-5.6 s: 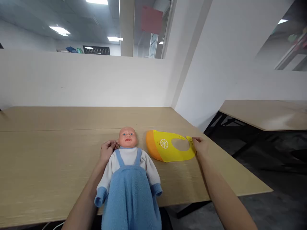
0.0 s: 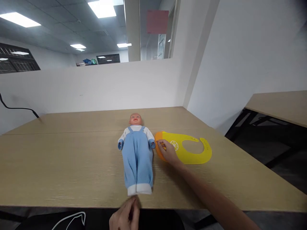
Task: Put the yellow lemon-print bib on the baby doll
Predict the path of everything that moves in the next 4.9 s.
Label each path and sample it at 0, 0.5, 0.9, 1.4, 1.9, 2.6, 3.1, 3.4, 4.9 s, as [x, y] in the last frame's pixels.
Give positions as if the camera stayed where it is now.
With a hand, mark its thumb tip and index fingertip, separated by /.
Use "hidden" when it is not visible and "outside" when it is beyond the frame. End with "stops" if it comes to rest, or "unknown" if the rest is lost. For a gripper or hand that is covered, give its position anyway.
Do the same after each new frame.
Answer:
right hand: [158, 143]/[157, 145] [157, 145]/[156, 148] [154, 167]/[153, 163] [142, 192]/[139, 176] [142, 192]/[139, 180] [142, 192]/[139, 180] [142, 192]/[140, 179] [143, 194]/[139, 179] [210, 160]/[212, 156]

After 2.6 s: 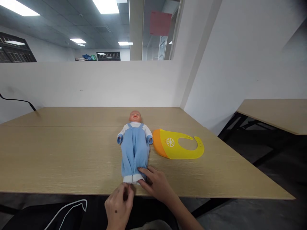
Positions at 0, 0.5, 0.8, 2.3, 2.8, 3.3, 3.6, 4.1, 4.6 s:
baby doll in blue overalls: [135, 141] [135, 141] [135, 141] [136, 152] stops
yellow lemon-print bib: [175, 144] [175, 144] [175, 144] [175, 144] [175, 144] [174, 144] [171, 141] [184, 141] [152, 146]
left hand: [129, 186]/[128, 185] [124, 181]/[123, 183] [125, 182]/[124, 189] [117, 153]/[118, 155] [116, 150]/[118, 152] [115, 149]/[118, 152] [116, 150]/[118, 153] [118, 151]/[116, 158] [113, 148]/[115, 150]
right hand: [141, 181]/[138, 170] [140, 181]/[138, 170] [141, 183]/[138, 170] [202, 155]/[204, 152] [206, 159]/[207, 157] [189, 146]/[189, 144] [187, 132]/[186, 131] [184, 104]/[179, 108] [171, 96]/[163, 101]

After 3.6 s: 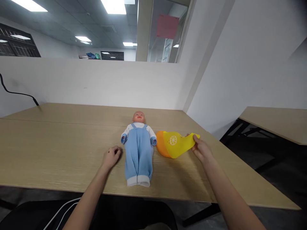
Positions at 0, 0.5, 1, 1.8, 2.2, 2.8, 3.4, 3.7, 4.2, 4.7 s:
yellow lemon-print bib: [175, 144] [193, 144] [165, 147] [143, 136] [141, 128] [139, 130] stops
left hand: [120, 149]/[121, 153] [121, 151]/[119, 157] [118, 147]/[119, 149] [124, 127]/[125, 125] [132, 116]/[130, 120] [132, 120]/[131, 122] [133, 119]/[135, 121] stops
right hand: [192, 136]/[191, 134] [194, 107]/[189, 110] [188, 97]/[178, 102] [158, 101]/[157, 104] [150, 108]/[151, 110] [147, 119]/[146, 120] [145, 122]/[145, 123] [143, 121]/[140, 120] [142, 120]/[139, 119] unknown

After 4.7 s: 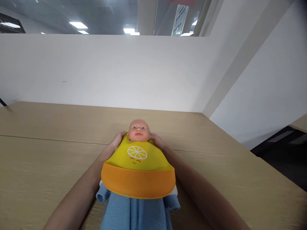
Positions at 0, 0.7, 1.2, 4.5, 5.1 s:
left hand: [131, 134]/[132, 136] [122, 136]/[118, 137] [124, 138]/[124, 131] [127, 135]/[127, 133] [126, 137]/[129, 133]

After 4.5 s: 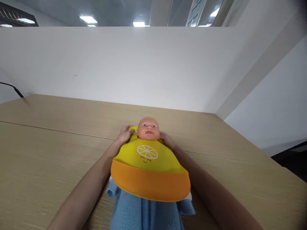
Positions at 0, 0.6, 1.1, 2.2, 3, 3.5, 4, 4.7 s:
left hand: [137, 132]/[136, 129] [135, 134]/[139, 130] [137, 135]/[137, 130] [138, 134]/[136, 136] [138, 133]/[133, 137] [139, 137]/[134, 140] [138, 140]/[134, 140] [136, 137]/[134, 139]

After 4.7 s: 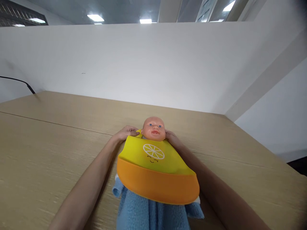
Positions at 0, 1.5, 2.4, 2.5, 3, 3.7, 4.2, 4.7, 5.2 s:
left hand: [142, 134]/[139, 137] [141, 137]/[137, 136] [142, 136]/[139, 137] [141, 136]/[140, 135] [134, 139]/[141, 134] [137, 143]/[140, 136] [135, 140]/[139, 137] [136, 137]/[138, 134] [137, 140]/[140, 132]
right hand: [159, 136]/[156, 133] [158, 135]/[154, 132] [158, 135]/[154, 131] [158, 134]/[154, 132] [166, 138]/[159, 139] [168, 143]/[163, 143] stops

